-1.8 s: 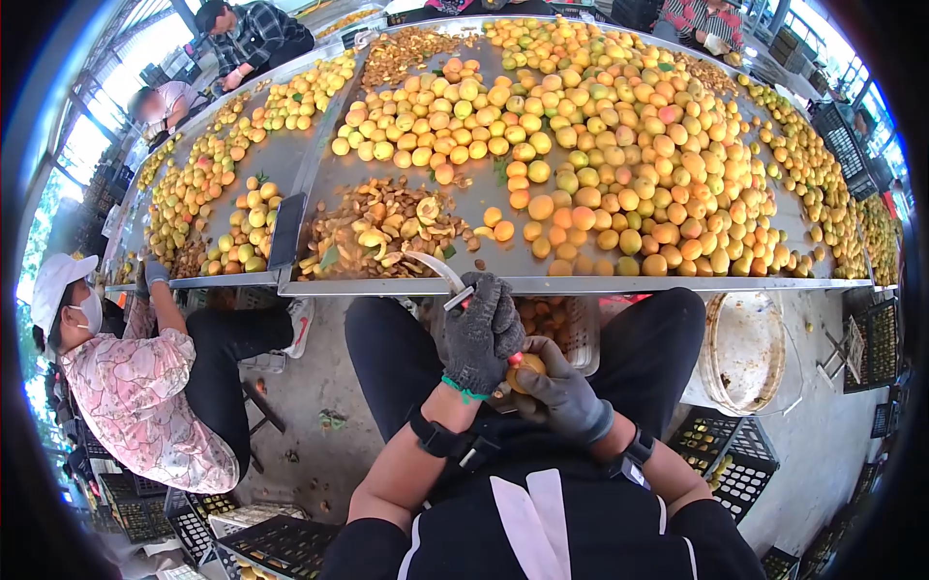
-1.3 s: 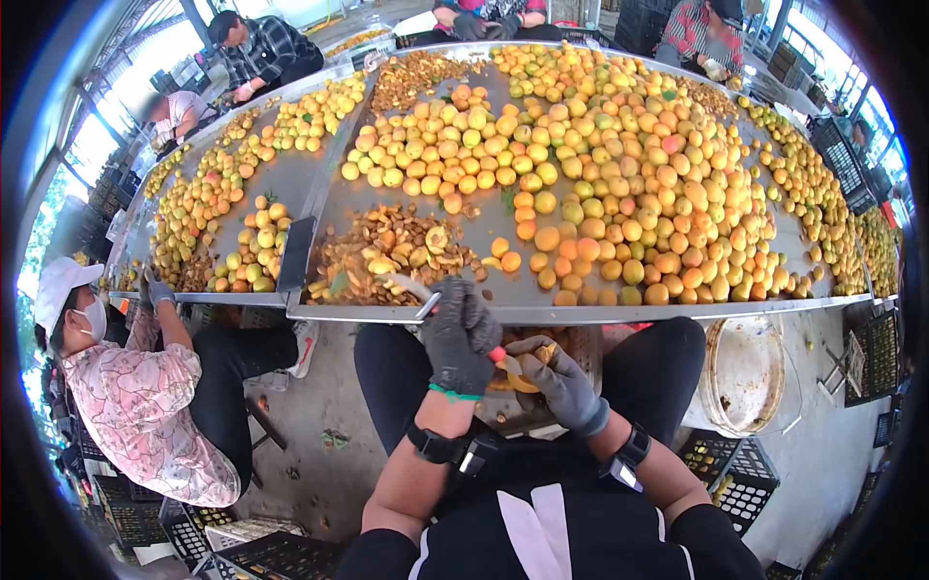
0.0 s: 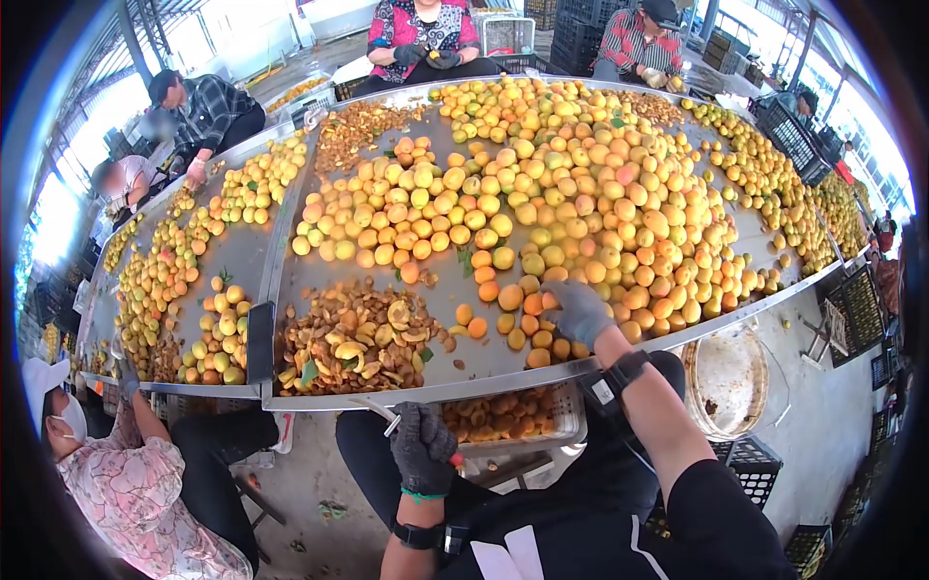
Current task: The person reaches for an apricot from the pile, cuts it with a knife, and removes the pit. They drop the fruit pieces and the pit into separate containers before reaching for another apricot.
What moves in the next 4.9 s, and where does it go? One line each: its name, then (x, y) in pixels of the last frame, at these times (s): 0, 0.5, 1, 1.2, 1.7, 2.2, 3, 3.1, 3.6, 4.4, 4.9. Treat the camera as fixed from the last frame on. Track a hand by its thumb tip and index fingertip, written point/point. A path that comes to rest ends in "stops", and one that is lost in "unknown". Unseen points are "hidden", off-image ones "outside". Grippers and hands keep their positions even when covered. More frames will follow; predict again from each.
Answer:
curved knife with red handle: (398, 422) (500, 423) (500, 428) (520, 435) (523, 442) (525, 458) (515, 429) stops
orange apricot: (552, 300) (524, 433) (545, 403) (558, 417) (556, 425) (564, 438) (547, 415) (550, 413) (537, 417) (525, 416) (532, 419)
left hand: (410, 407)/(419, 420) (505, 439)/(496, 420) (517, 443)/(513, 431) (523, 443)/(513, 426) (534, 460)/(528, 438) (530, 469)/(518, 453) (517, 438)/(507, 425) (520, 439)/(509, 425) (514, 441)/(507, 424) (501, 438)/(501, 420) (508, 439)/(509, 415)
right hand: (550, 310)/(549, 286) (512, 430)/(505, 414) (562, 400)/(534, 397) (571, 413)/(544, 397) (564, 416)/(547, 406) (568, 445)/(551, 421) (535, 431)/(539, 402) (541, 431)/(541, 397) (545, 409)/(527, 402) (535, 414)/(520, 407) (537, 425)/(523, 404)

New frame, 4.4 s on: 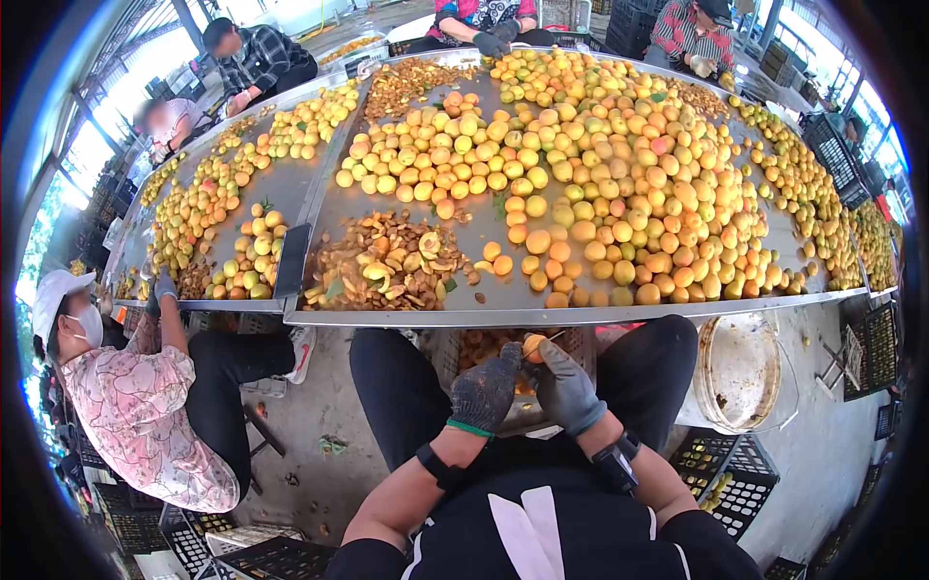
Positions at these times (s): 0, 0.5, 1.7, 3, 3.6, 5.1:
orange apricot: (536, 348) (542, 350) (536, 349) (535, 354) (532, 359) (555, 338)
left hand: (509, 368)/(512, 350) (516, 370)/(520, 345) (509, 363)/(515, 348) (503, 370)/(507, 329) (508, 368)/(509, 331) (515, 363)/(512, 340)
right hand: (546, 347)/(532, 340) (545, 356)/(535, 334) (546, 337)/(532, 333) (547, 343)/(522, 345) (544, 345)/(523, 349) (543, 338)/(550, 327)

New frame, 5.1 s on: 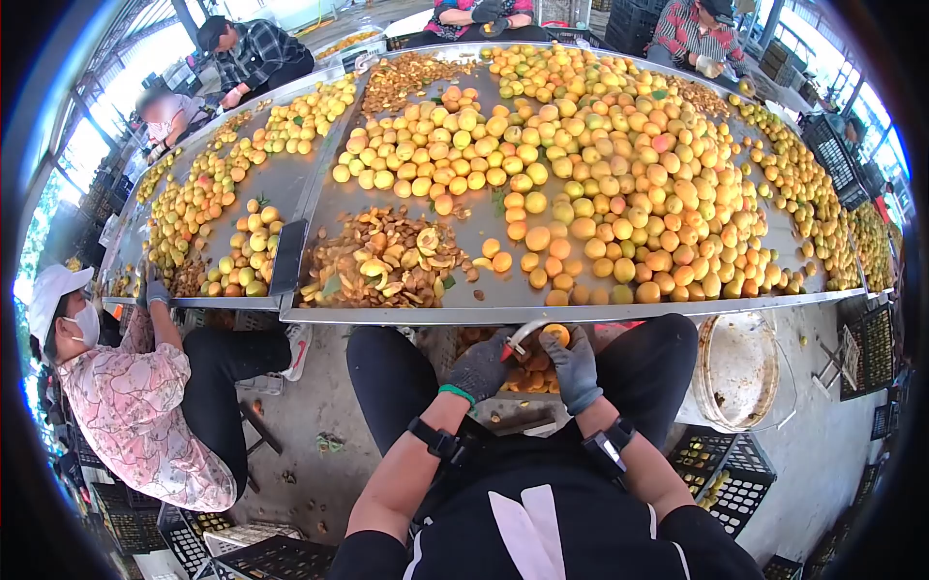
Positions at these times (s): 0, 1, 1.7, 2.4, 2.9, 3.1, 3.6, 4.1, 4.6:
curved knife with red handle: (512, 345) (448, 312) (439, 329) (467, 331) (444, 319) (445, 321) (457, 317) (441, 320) (413, 325)
orange apricot: (555, 336) (528, 389) (522, 391) (526, 386) (527, 378) (524, 382) (527, 385) (524, 379) (552, 367)
left hand: (514, 361)/(511, 338) (483, 309)/(483, 301) (465, 313)/(473, 322) (499, 320)/(495, 323) (475, 304)/(478, 316) (471, 305)/(477, 316) (492, 307)/(491, 315) (464, 303)/(472, 314) (443, 309)/(447, 312)
right hand: (543, 337)/(550, 325) (533, 369)/(510, 376) (529, 379)/(511, 371) (533, 372)/(516, 365) (523, 380)/(516, 356) (520, 387)/(513, 365) (533, 375)/(520, 367) (532, 369)/(513, 366) (544, 377)/(536, 357)

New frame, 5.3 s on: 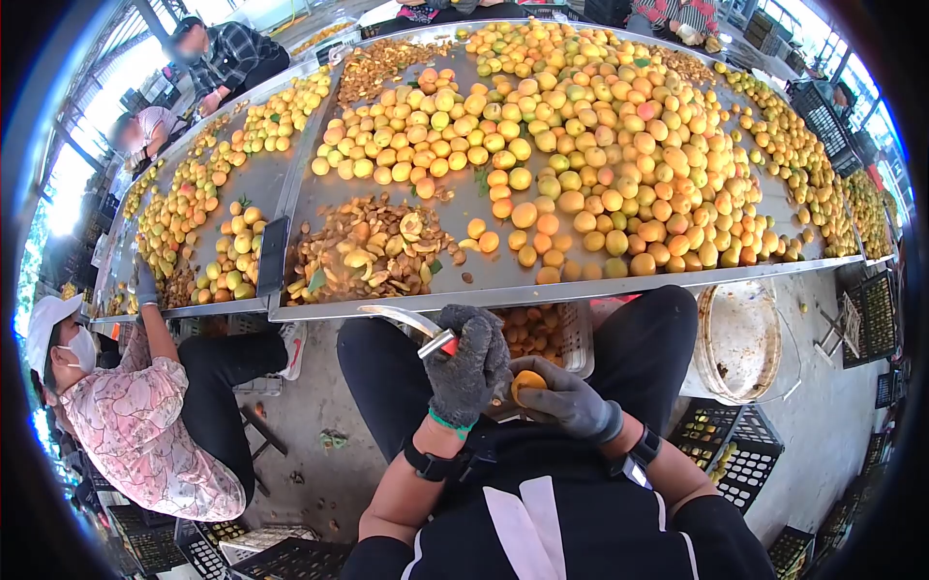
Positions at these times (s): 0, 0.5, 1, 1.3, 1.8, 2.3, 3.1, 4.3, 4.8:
curved knife with red handle: (443, 339) (450, 345) (449, 323) (459, 325) (326, 251) (324, 303) (404, 318) (521, 348) (527, 354)
orange apricot: (528, 387) (527, 390) (519, 391) (520, 390) (444, 292) (465, 330) hidden hidden hidden
red-blushed orange apricot: (547, 223) (547, 223) (547, 223) (547, 223) (547, 223) (547, 223) (546, 215) (570, 327) (567, 323)
left hand: (483, 320)/(484, 324) (492, 332)/(492, 329) (487, 313)/(493, 322) (491, 316)/(498, 326) (350, 214)/(355, 231) (334, 277)/(346, 289) (429, 314)/(431, 319) (520, 368)/(505, 344) (535, 378)/(521, 349)
right hand: (520, 389)/(506, 371) (518, 393)/(505, 379) (506, 406)/(503, 373) (508, 399)/(502, 387) (427, 282)/(423, 290) (456, 310)/(448, 327) (542, 231)/(549, 209) (560, 329)/(550, 311) (568, 314)/(565, 306)

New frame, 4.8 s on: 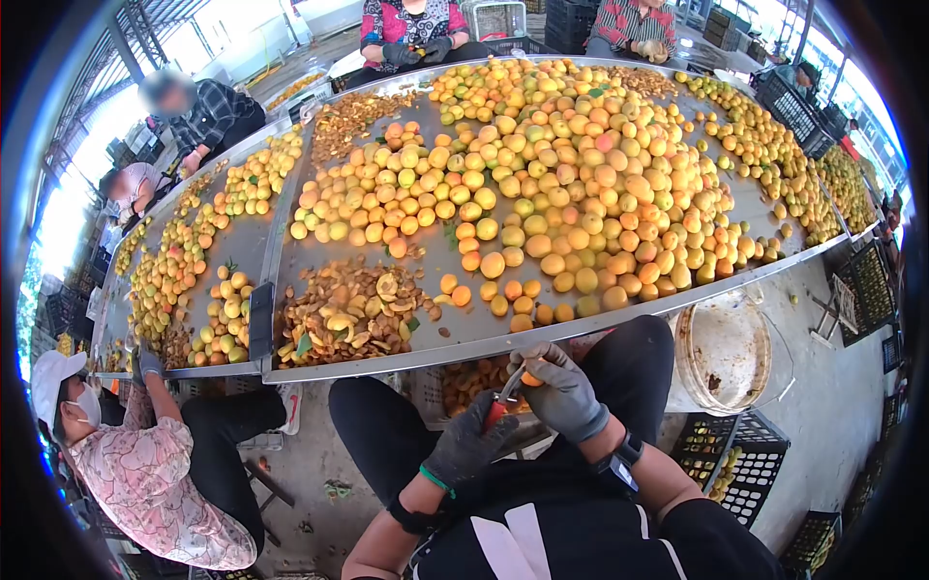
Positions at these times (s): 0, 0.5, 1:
right hand: (534, 364)/(529, 356) (534, 390)/(525, 359) (528, 411)/(528, 373)

